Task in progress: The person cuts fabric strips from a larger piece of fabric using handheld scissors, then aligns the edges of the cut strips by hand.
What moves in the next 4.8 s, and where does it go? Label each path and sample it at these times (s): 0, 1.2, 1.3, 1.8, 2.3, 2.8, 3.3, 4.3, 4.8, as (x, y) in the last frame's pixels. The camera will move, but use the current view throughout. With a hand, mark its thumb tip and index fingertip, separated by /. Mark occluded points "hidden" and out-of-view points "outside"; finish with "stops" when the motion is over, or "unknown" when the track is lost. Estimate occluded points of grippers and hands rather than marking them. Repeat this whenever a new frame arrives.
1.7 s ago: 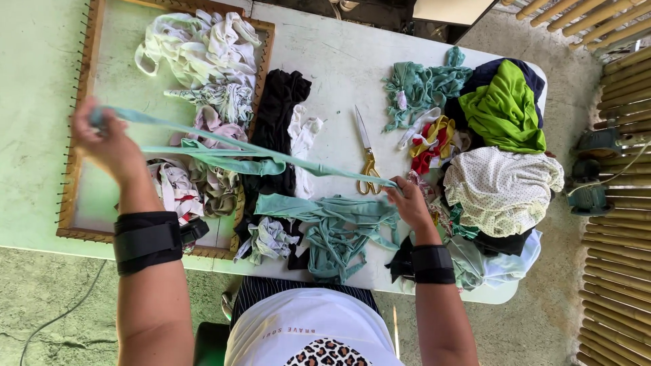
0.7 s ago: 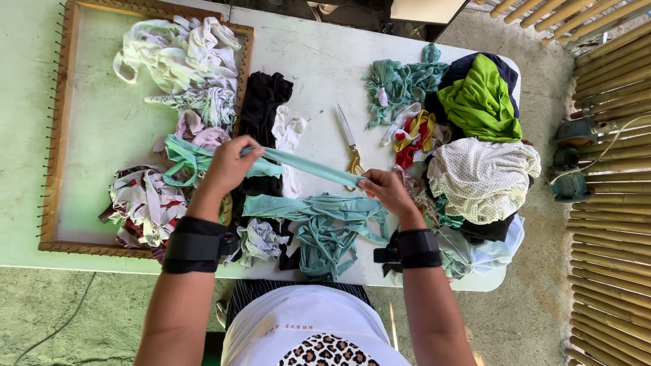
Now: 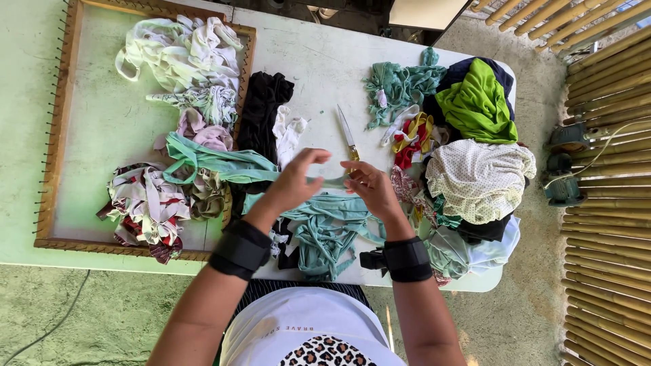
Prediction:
teal fabric strip: (267, 175) (273, 180) (273, 180) (275, 182) (233, 169) (255, 176) (256, 176) (267, 180) (264, 181)
teal fabric strip: (320, 204) (338, 203) (344, 203) (349, 193) (312, 162) (336, 183) (332, 168) (341, 172) (342, 173)
left hand: (323, 177)/(327, 155) (332, 173)/(328, 173) (332, 174)/(328, 174) (356, 193)/(359, 173) (288, 124)/(288, 129) (317, 155)/(319, 158) (319, 157)/(317, 167) (339, 168)/(338, 169) (340, 169)/(338, 167)
right hand: (346, 182)/(342, 165) (381, 204)/(386, 206) (387, 196)/(392, 195) (365, 189)/(365, 186) (332, 203)/(332, 186) (354, 192)/(357, 169) (330, 169)/(333, 160) (350, 164)/(350, 163) (344, 169)/(346, 166)

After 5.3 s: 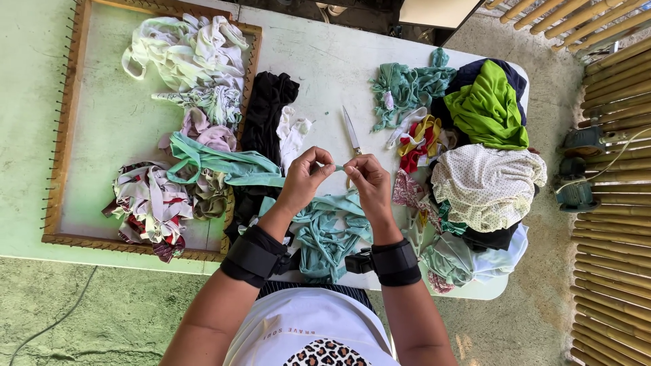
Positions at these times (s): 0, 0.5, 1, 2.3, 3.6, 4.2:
left hand: (335, 167)/(332, 166) (343, 174)/(339, 172) (334, 162)/(335, 162) (339, 176)/(342, 175) (336, 172)/(336, 170) (334, 170)/(336, 173)

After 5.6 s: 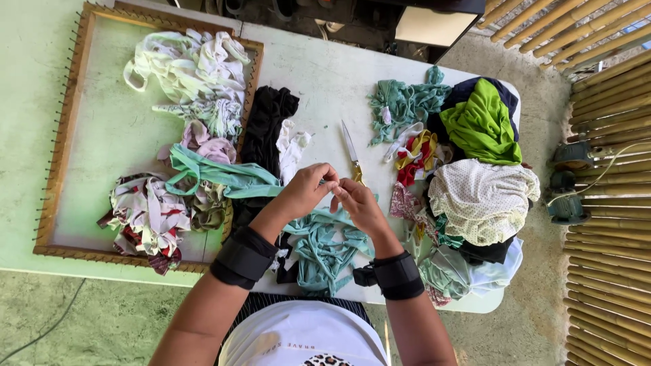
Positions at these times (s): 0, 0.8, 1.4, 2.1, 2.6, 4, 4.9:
gold-handled scissors: (355, 163) (355, 163) (355, 163) (355, 163) (363, 162) (361, 166) (339, 174)
teal fabric strip: (261, 191) (251, 186) (257, 190) (258, 192) (248, 192) (243, 192) (255, 194)
teal fabric strip: (335, 188) (326, 190) (340, 195) (331, 203) (325, 203) (320, 199) (318, 199)
left hand: (336, 183)/(332, 181) (318, 188)/(314, 194) (333, 193)/(331, 200) (323, 192)/(324, 191) (309, 182)/(308, 180) (297, 161)/(296, 160) (322, 159)/(320, 158)
right hand: (336, 187)/(329, 194) (336, 193)/(333, 199) (329, 199)/(342, 201) (347, 217)/(345, 208) (358, 202)/(364, 194) (358, 194)/(365, 181) (331, 221)/(343, 180)

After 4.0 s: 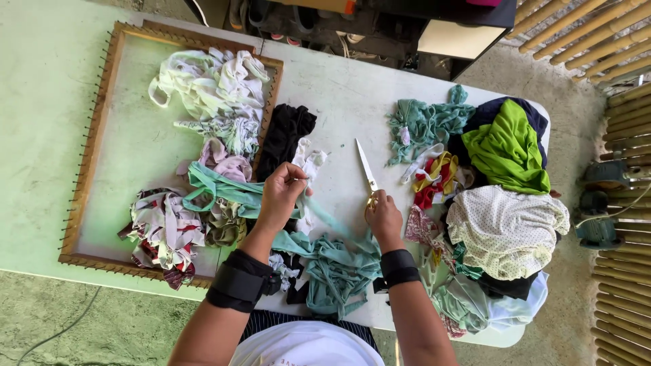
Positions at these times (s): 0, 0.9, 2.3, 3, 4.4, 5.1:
gold-handled scissors: (371, 185) (345, 202) (374, 180) (374, 185) (348, 202) (369, 192)
teal fabric strip: (250, 210) (262, 214) (271, 219) (264, 214) (270, 207) (256, 209)
teal fabric strip: (328, 219) (326, 218) (346, 227) (339, 219) (338, 215) (335, 212)
left hand: (305, 180)/(304, 178) (330, 177)/(329, 176) (342, 201)/(355, 188) (337, 186)/(335, 180) (337, 184)/(333, 179) (308, 196)/(312, 192)
right hand: (369, 208)/(376, 196) (339, 241)/(352, 199) (349, 206)/(365, 176) (357, 213)/(374, 183) (343, 235)/(351, 210) (376, 215)/(375, 192)

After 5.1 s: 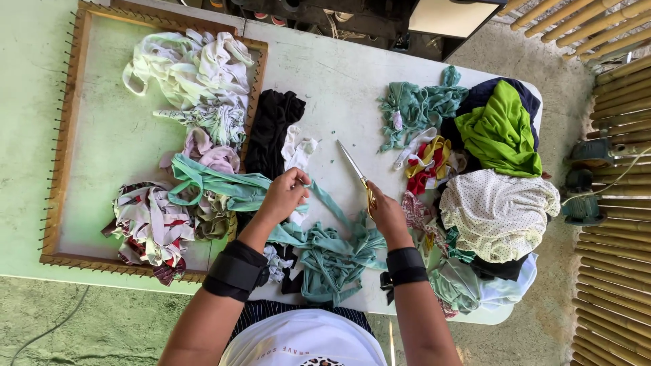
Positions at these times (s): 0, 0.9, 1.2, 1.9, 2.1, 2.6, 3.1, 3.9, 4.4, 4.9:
teal fabric strip: (249, 203) (228, 184) (214, 188) (212, 192) hidden hidden hidden hidden hidden hidden
teal fabric strip: (330, 203) (268, 167) (273, 189) (319, 189) (298, 191) (306, 211) (270, 219) (257, 215) (261, 225) (259, 225)
teal fabric strip: hidden hidden hidden (361, 246) (361, 246) (361, 246) (361, 246) (370, 226) (340, 233) (342, 228)
left hand: (302, 187)/(306, 183) (190, 137)/(170, 114) (165, 165)/(149, 145) (291, 176)/(289, 185) (242, 171)/(235, 183) (292, 206)/(296, 186) (364, 218)/(355, 219) (328, 208)/(319, 207) (353, 224)/(351, 215) (342, 210)/(344, 207)
right hand: (371, 205)/(370, 181) (357, 218)/(360, 218) (379, 215)/(376, 215) (362, 215)/(360, 217) (368, 216)/(362, 218) (347, 212)/(342, 205) (372, 214)/(371, 216) (396, 214)/(401, 215) (364, 219)/(366, 214) (348, 207)/(343, 202)

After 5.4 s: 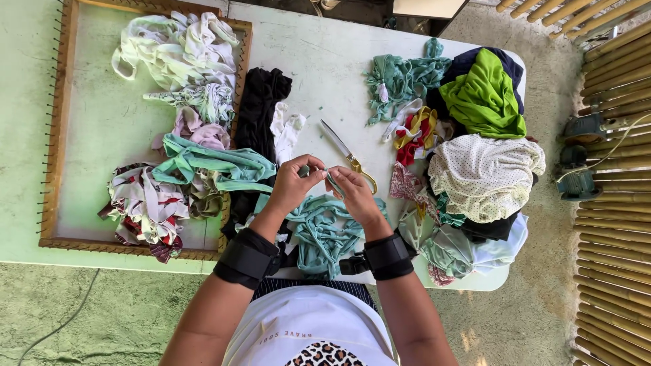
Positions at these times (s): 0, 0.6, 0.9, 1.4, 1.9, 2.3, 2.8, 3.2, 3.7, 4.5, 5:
left hand: (325, 173)/(323, 171) (327, 194)/(324, 168) (331, 179)/(331, 182) (338, 172)/(335, 164) (331, 166)/(332, 165) (332, 169)/(329, 166) (332, 164)/(328, 162) (327, 163)/(330, 162) (326, 158)/(329, 157) (330, 171)/(331, 169) (332, 179)/(329, 177)
right hand: (335, 172)/(323, 177) (337, 170)/(332, 171) (355, 164)/(351, 165) (342, 169)/(342, 166) (341, 168)/(337, 165) (345, 163)/(344, 162) (342, 162)/(340, 156) (332, 172)/(334, 166) (340, 171)/(339, 170) (341, 167)/(335, 160) (338, 173)/(340, 171)

